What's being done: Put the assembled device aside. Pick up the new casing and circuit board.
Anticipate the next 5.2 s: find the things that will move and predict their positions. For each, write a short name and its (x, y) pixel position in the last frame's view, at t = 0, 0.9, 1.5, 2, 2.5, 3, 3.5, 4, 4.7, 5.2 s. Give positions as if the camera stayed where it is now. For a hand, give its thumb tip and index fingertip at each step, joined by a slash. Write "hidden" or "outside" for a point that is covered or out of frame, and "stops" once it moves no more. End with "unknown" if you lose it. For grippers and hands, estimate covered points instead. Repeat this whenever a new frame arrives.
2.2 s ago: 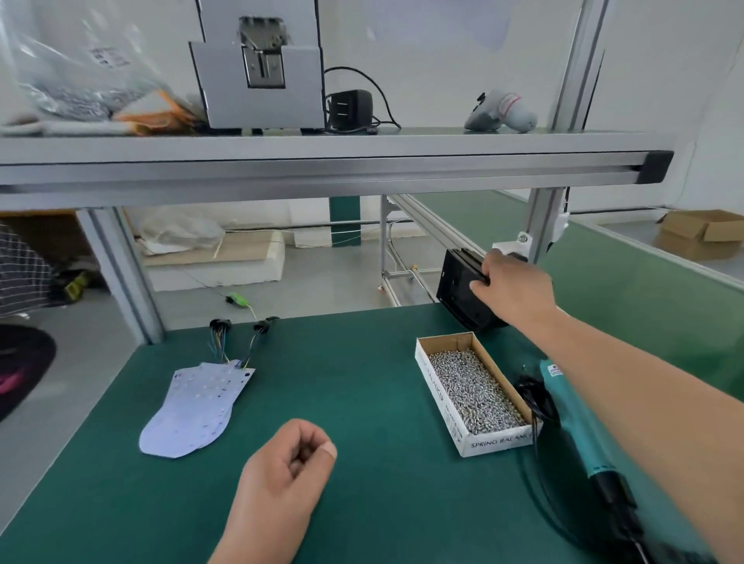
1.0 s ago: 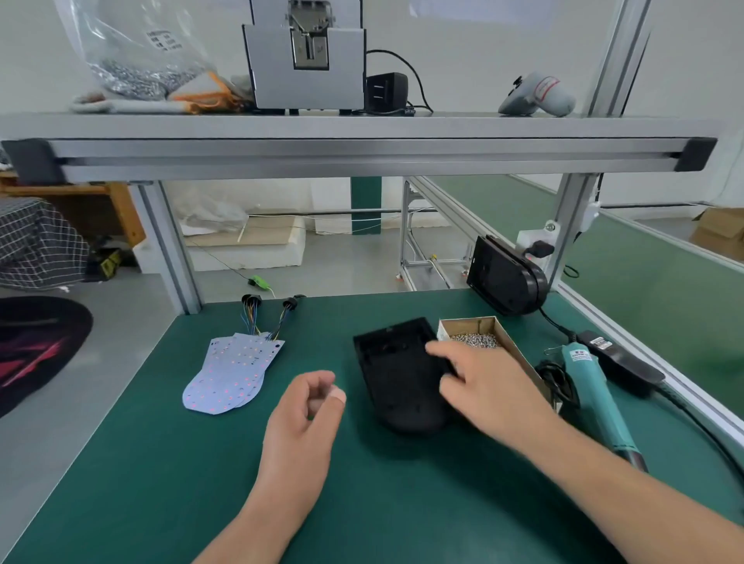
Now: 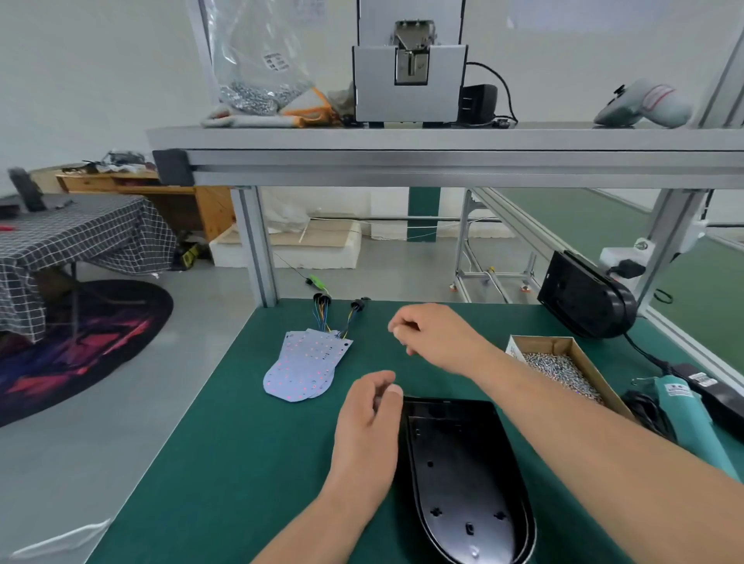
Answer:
white LED circuit board with cable: (306, 366) (335, 375) (395, 410) (369, 399) (381, 403) (404, 421) (366, 414) (382, 441) (405, 464) (391, 426)
left hand: (393, 386)/(397, 374) (384, 391)/(392, 373) (416, 392)/(384, 378) (361, 348)/(371, 367) (368, 357)/(391, 366) (405, 377)/(418, 377) (365, 362)/(369, 386) (400, 384)/(414, 407) (426, 401)/(447, 400) (392, 376)/(417, 382)
right hand: (399, 328)/(392, 336) (404, 348)/(400, 350) (450, 389)/(460, 383) (480, 371)/(468, 370) (437, 397)/(441, 394) (484, 354)/(468, 348) (505, 350)/(486, 341) (520, 359)/(487, 342) (456, 386)/(452, 382) (506, 366)/(519, 373)

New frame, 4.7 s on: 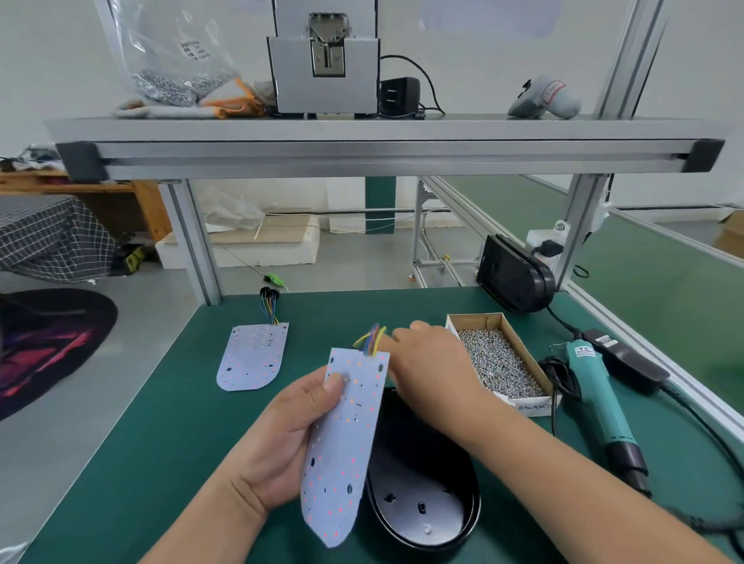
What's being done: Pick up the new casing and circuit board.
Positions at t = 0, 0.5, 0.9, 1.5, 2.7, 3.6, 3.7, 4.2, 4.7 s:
black plastic casing: (418, 467) (418, 467) (418, 467) (418, 467) (432, 449) (413, 432) (414, 430) (411, 428) (415, 410)
white LED circuit board with cable: (343, 442) (328, 408) (337, 414) (349, 414) (353, 410) (361, 411) (362, 410) (357, 401) (348, 401)
left hand: (351, 378)/(377, 378) (324, 360)/(352, 364) (333, 364)/(351, 372) (337, 366)/(362, 365) (328, 362)/(366, 355) (340, 362)/(374, 365) (340, 363)/(377, 366) (321, 361)/(357, 359) (316, 360)/(354, 358)
right hand: (393, 366)/(389, 362) (434, 342)/(444, 347) (414, 386)/(417, 384) (389, 397)/(408, 389) (411, 389)/(414, 384) (408, 368)/(402, 360) (406, 368)/(402, 353) (424, 366)/(416, 337) (423, 360)/(415, 345)

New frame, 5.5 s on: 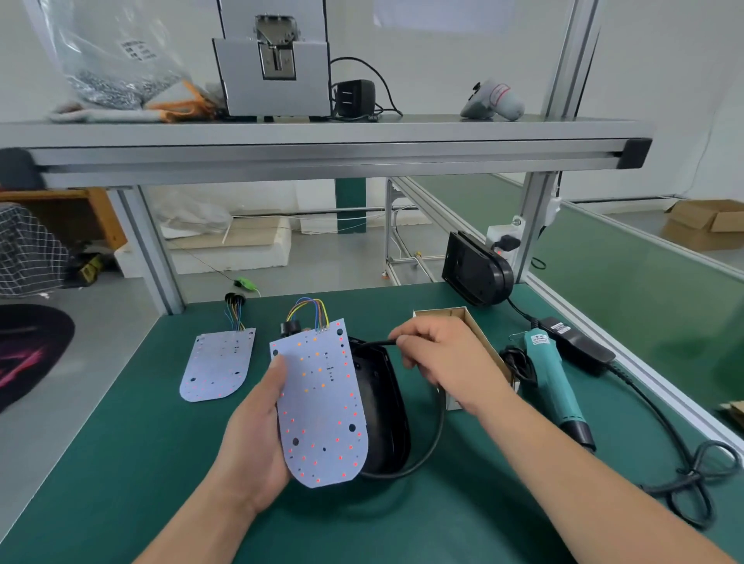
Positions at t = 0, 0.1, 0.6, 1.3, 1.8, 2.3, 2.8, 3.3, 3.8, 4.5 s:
black plastic casing: (378, 409) (382, 409) (407, 442) (390, 398) (400, 373) (431, 340) (385, 378) (385, 382) (371, 399) (351, 401)
white LED circuit board with cable: (320, 404) (322, 404) (349, 434) (329, 397) (325, 395) (337, 370) (355, 362) (358, 365) (343, 388) (310, 410)
left hand: (276, 357)/(313, 351) (280, 356)/(316, 353) (315, 368)/(356, 372) (281, 350)/(318, 343) (285, 351)/(323, 351) (288, 356)/(324, 346) (323, 368)/(349, 368) (324, 367)/(344, 352) (337, 409)/(353, 392) (289, 381)/(305, 393)
right hand: (403, 340)/(390, 341) (410, 343)/(399, 345) (382, 374)/(384, 379) (390, 344)/(379, 370) (427, 322)/(420, 342) (464, 305)/(469, 280) (408, 333)/(398, 317) (393, 351)/(390, 326) (384, 369)/(397, 317) (259, 386)/(233, 321)

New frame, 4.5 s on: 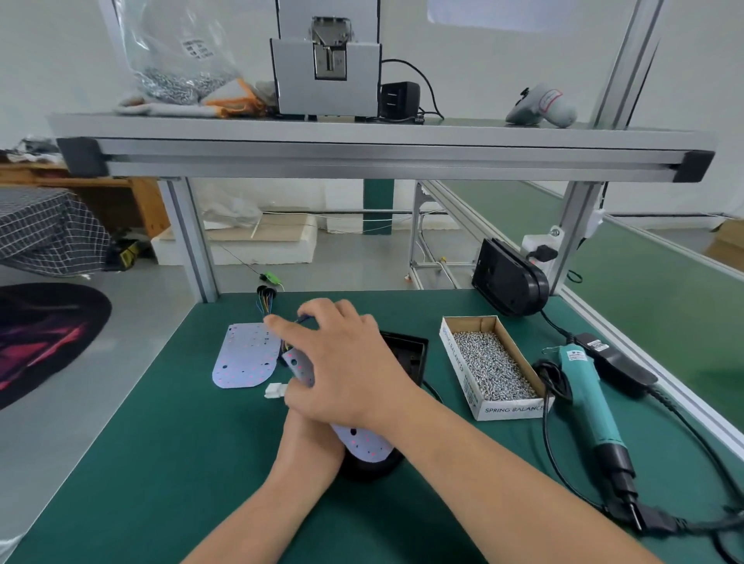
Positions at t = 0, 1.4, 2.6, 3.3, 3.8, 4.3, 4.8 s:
black plastic casing: (378, 401) (353, 378) (362, 376) stops
white LED circuit board with cable: (339, 407) (401, 426) (403, 424) (414, 416) (415, 413) (414, 404) (409, 409)
left hand: (318, 376)/(334, 389) (343, 386)/(338, 355) (357, 381)/(354, 344) stops
right hand: (291, 378)/(271, 313) (362, 332)/(371, 323) (376, 327)/(376, 321) (383, 331)/(384, 321) (375, 334)/(365, 331) (383, 331)/(394, 331) (364, 340)/(362, 340)

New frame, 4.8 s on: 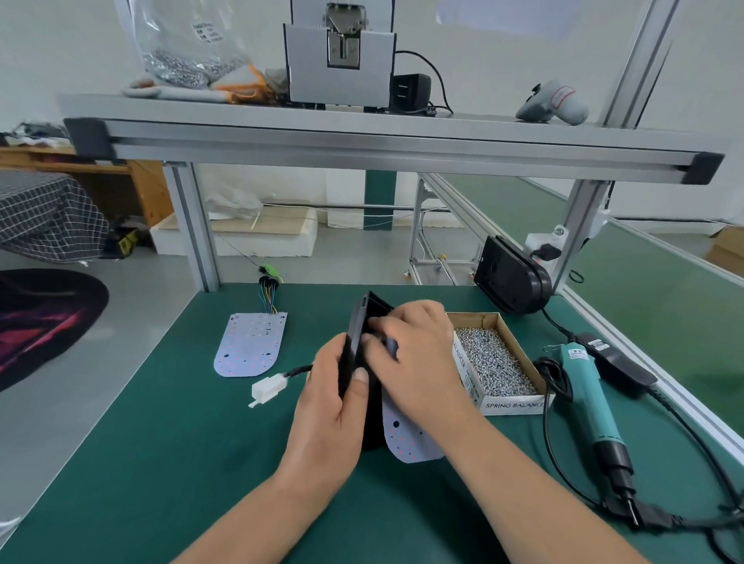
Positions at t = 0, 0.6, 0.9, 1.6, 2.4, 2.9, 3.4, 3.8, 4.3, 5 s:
black plastic casing: (366, 367) (364, 369) (363, 372) (365, 371) (378, 377) (388, 383) (386, 386) (375, 380) (378, 387) (367, 399)
white LED circuit board with cable: (412, 401) (408, 396) (411, 406) (406, 402) (380, 382) (388, 389) (385, 390) (376, 382) (377, 390) (368, 399)
left hand: (357, 373)/(360, 336) (350, 371)/(349, 338) (354, 370)/(354, 340) (336, 366)/(341, 346) (354, 372)/(352, 348) (360, 376)/(371, 360) (374, 389)/(369, 365) (362, 380)/(356, 356) (358, 381)/(355, 363) (359, 368)/(355, 357)
right hand: (369, 332)/(366, 332) (373, 341)/(381, 326) (373, 342)/(373, 349) (419, 357)/(418, 353) (419, 327)/(423, 306) (399, 363)/(380, 345) (409, 362)/(406, 377) (428, 320)/(418, 306) (403, 348)/(402, 315) (391, 345)/(397, 330)

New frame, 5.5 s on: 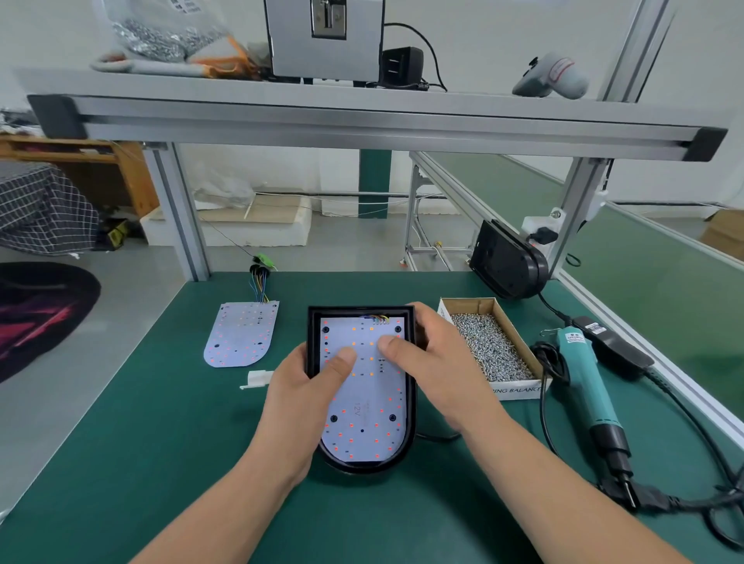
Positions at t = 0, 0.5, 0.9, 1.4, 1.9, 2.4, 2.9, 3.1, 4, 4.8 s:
black plastic casing: (362, 387) (351, 382) (358, 345) (347, 359) (327, 353) (280, 349) (358, 422) (359, 408) (343, 372) (367, 407)
white LED circuit board with cable: (363, 388) (352, 382) (360, 347) (348, 361) (332, 353) (345, 384) (361, 422) (363, 409) (346, 373) (369, 407)
left hand: (350, 350)/(354, 343) (332, 342)/(336, 344) (358, 382)/(356, 340) (339, 347)/(339, 332) (324, 335)/(344, 329) (279, 338)/(301, 327) (367, 383)/(386, 378) (365, 376)/(383, 370) (340, 353)/(342, 338) (371, 384)/(389, 375)
right hand: (385, 337)/(382, 321) (361, 358)/(374, 316) (375, 382)/(378, 335) (369, 396)/(368, 346) (386, 345)/(377, 346) (391, 363)/(388, 370) (386, 353)/(370, 345) (376, 380)/(357, 366) (465, 436)/(415, 436) (408, 369)/(393, 366)

